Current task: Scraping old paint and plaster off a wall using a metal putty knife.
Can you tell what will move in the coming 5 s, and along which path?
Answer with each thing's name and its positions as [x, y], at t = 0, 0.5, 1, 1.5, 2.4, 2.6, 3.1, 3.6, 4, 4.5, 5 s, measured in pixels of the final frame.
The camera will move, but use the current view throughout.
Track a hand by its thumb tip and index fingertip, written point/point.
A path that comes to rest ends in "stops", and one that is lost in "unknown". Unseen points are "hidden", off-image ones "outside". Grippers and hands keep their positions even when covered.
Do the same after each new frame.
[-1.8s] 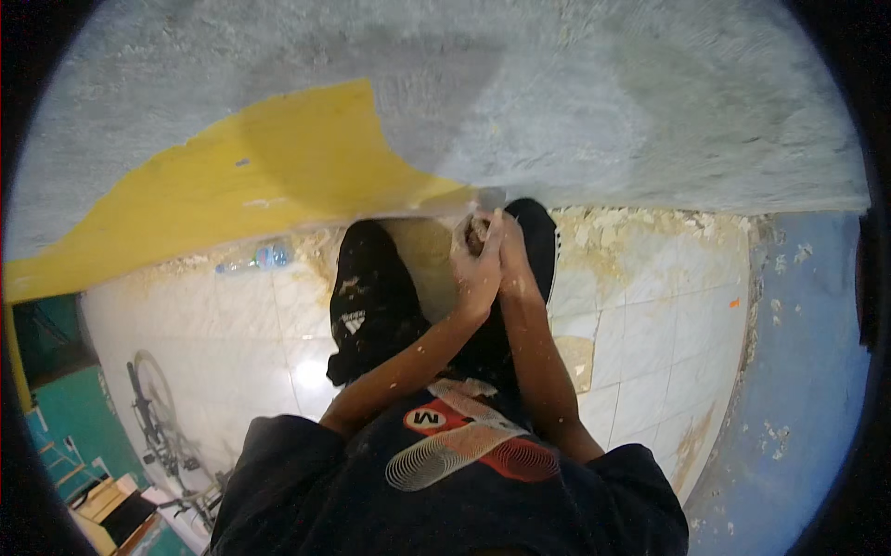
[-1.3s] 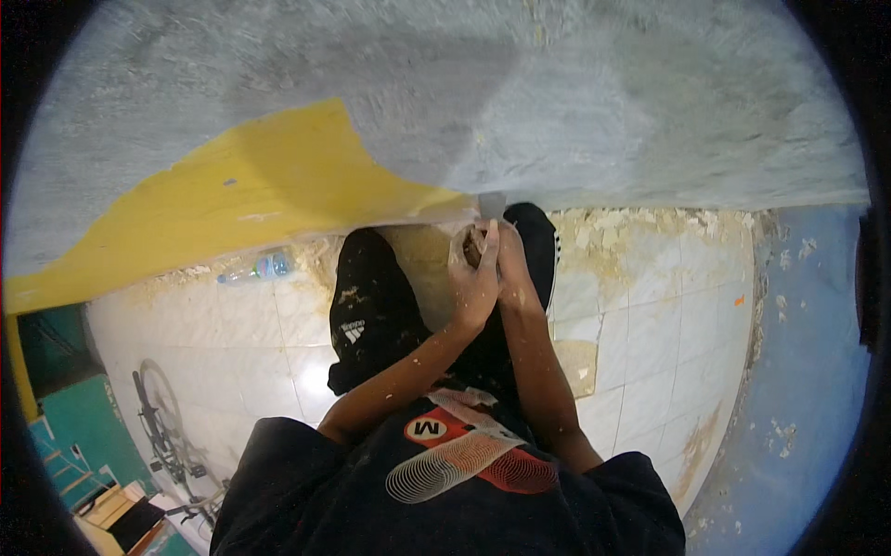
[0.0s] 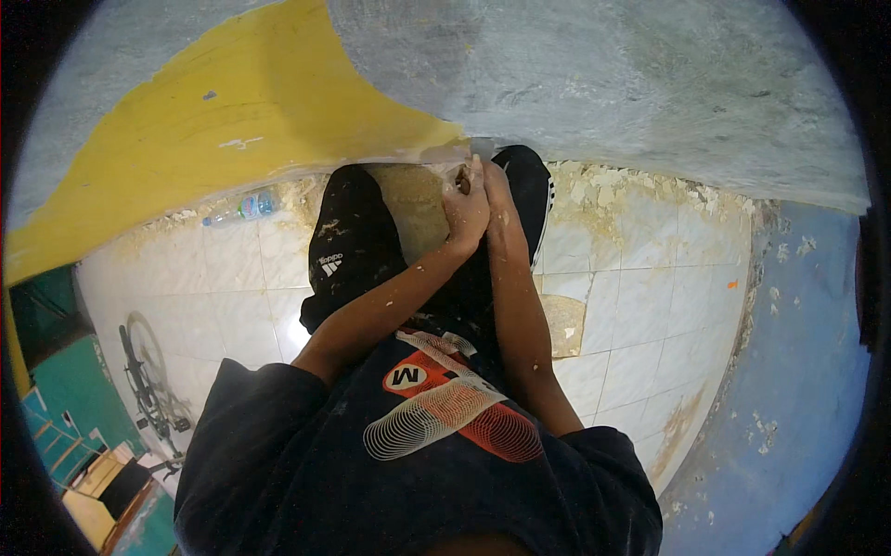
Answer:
left hand: [479, 164]/[477, 172] [467, 156]/[468, 165] [465, 158]/[466, 168] [475, 158]/[473, 166] [471, 153]/[473, 162] [470, 160]/[470, 170] [483, 162]/[485, 174] [471, 157]/[478, 166] [467, 164]/[471, 169] [459, 161]/[468, 169] [458, 161]/[467, 174]
right hand: [464, 165]/[464, 175] [462, 156]/[458, 170] [456, 161]/[457, 174] [469, 156]/[465, 164] [469, 155]/[461, 167] [463, 160]/[459, 172] [471, 158]/[468, 169] [470, 157]/[462, 166] [460, 163]/[463, 175] [466, 155]/[460, 168] [464, 152]/[452, 160]

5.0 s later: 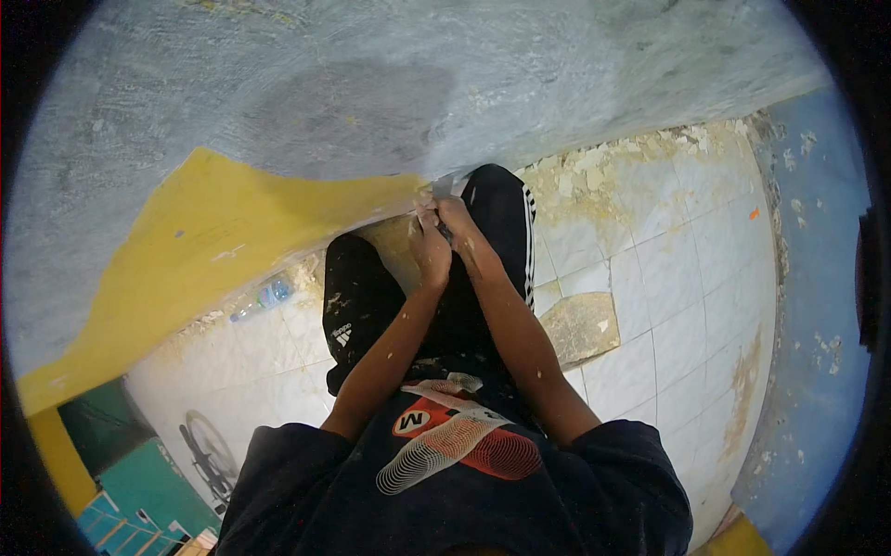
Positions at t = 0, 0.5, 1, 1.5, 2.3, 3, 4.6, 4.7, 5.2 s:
left hand: [423, 207]/[438, 215] [407, 210]/[429, 217] [406, 212]/[428, 214] [408, 214]/[428, 215] [414, 214]/[435, 223] [400, 208]/[424, 217] [397, 212]/[421, 222] [396, 213]/[419, 226] [428, 230]/[428, 224]

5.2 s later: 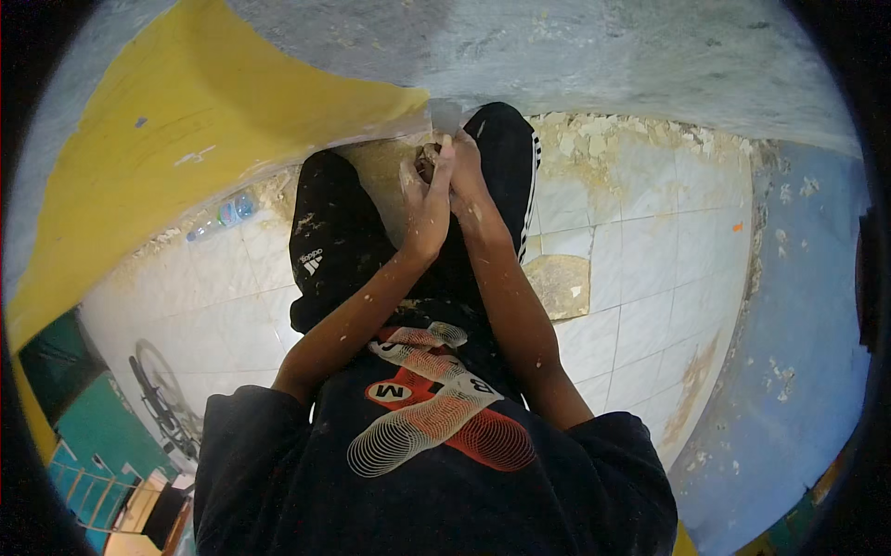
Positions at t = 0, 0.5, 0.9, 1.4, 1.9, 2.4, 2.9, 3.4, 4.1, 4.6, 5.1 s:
metal putty knife: [443, 125] [429, 108] [428, 106] [434, 113] [435, 108] [431, 110] [432, 112] [428, 116] stops
left hand: [439, 152]/[435, 147] [449, 115]/[436, 112] [444, 125]/[425, 111] [451, 121]/[426, 118] [440, 124]/[428, 124] [433, 124]/[426, 121] [423, 119]/[427, 120] [414, 121]/[424, 127] [420, 124]/[423, 129] [421, 126]/[425, 130] [414, 131]/[421, 134]
right hand: [434, 130]/[429, 130] [430, 107]/[421, 119] [432, 108]/[420, 115] [439, 105]/[425, 119] [431, 114]/[430, 132] [424, 113]/[422, 126] [416, 119]/[420, 129] [416, 123]/[412, 136] [421, 130]/[424, 136] stops

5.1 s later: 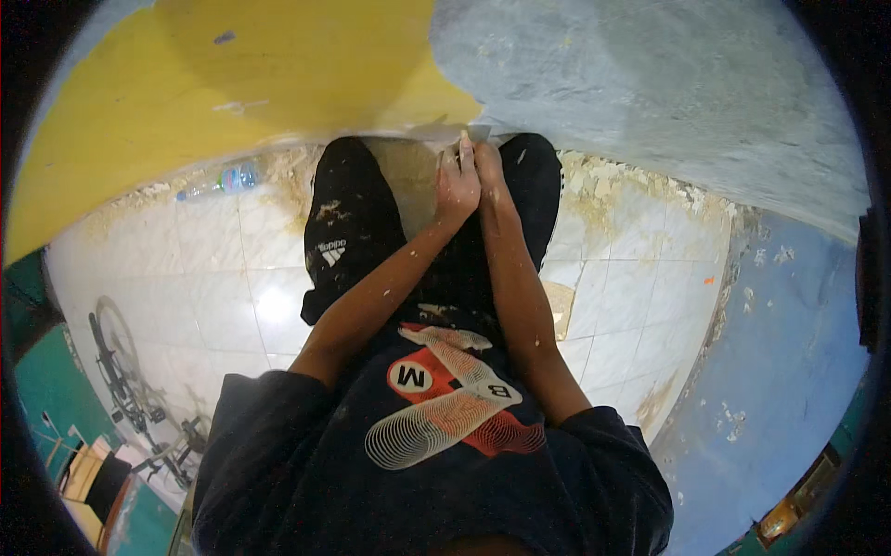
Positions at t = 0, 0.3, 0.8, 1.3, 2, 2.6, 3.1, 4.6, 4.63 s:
metal putty knife: [476, 136] [478, 141] [472, 145] [473, 145] [492, 154] [492, 130] stops
left hand: [469, 144]/[468, 148] [470, 144]/[461, 144] [460, 147]/[458, 151] [459, 146]/[455, 154] [506, 206]/[481, 161] [542, 171]/[499, 130] [514, 182]/[489, 134] [538, 178]/[501, 130] [537, 177]/[499, 130]
right hand: [460, 144]/[460, 148] [459, 146]/[460, 150] [461, 156]/[461, 156] [453, 154]/[456, 158] [482, 157]/[474, 156] [491, 130]/[477, 138] [473, 138]/[463, 146] [499, 126]/[491, 137] [495, 127]/[488, 138]

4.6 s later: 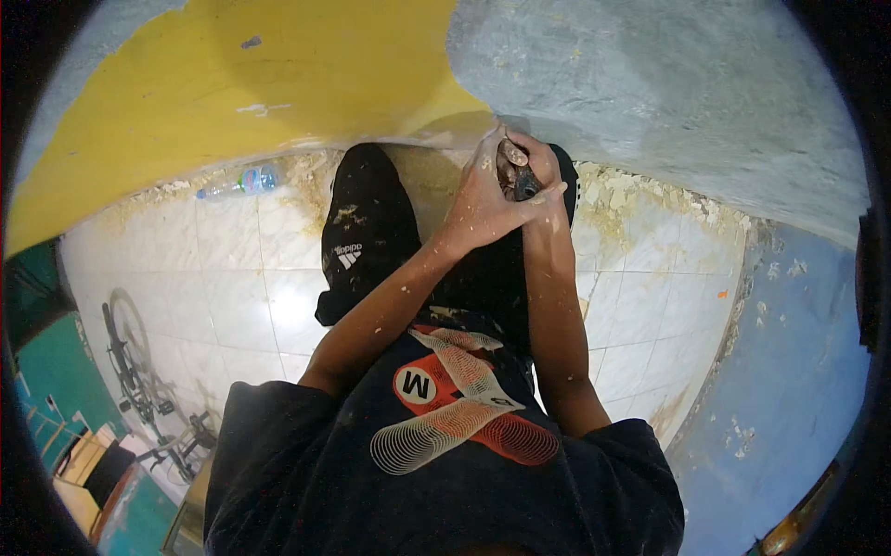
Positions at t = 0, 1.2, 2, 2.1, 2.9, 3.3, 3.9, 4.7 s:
metal putty knife: [514, 139] [498, 142] [499, 142] [500, 139] [496, 141] [492, 147] [490, 147] [504, 141]
left hand: [550, 185]/[514, 139] [522, 181]/[500, 148] [521, 181]/[499, 146] [518, 181]/[497, 145] [515, 184]/[491, 142] [518, 183]/[498, 139] [510, 180]/[494, 147] [520, 187]/[496, 139]
right hand: [511, 136]/[504, 147] [486, 146]/[481, 153] [489, 146]/[479, 154] [487, 147]/[476, 154] [494, 147]/[481, 143] [491, 147]/[484, 142] [479, 145]/[469, 153] [495, 149]/[480, 150]

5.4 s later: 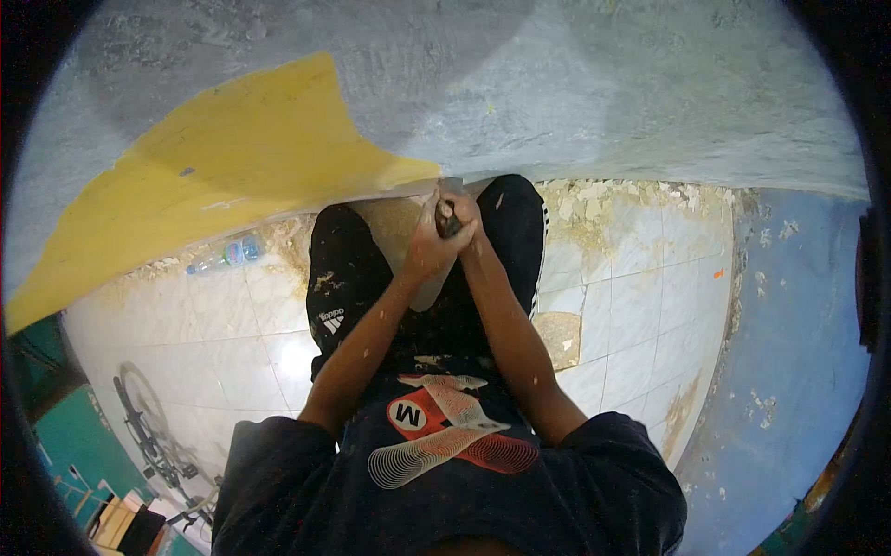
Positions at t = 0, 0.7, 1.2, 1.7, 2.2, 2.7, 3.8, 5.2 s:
metal putty knife: [450, 190] [451, 192] [449, 193] [447, 190] [450, 194] [439, 212] [444, 205] [447, 200]
left hand: [474, 225]/[443, 189] [469, 230]/[445, 194] [463, 228]/[443, 194] [467, 223]/[439, 190] [477, 231]/[443, 196] [455, 234]/[443, 220] [467, 221]/[437, 215] [470, 231]/[440, 219]

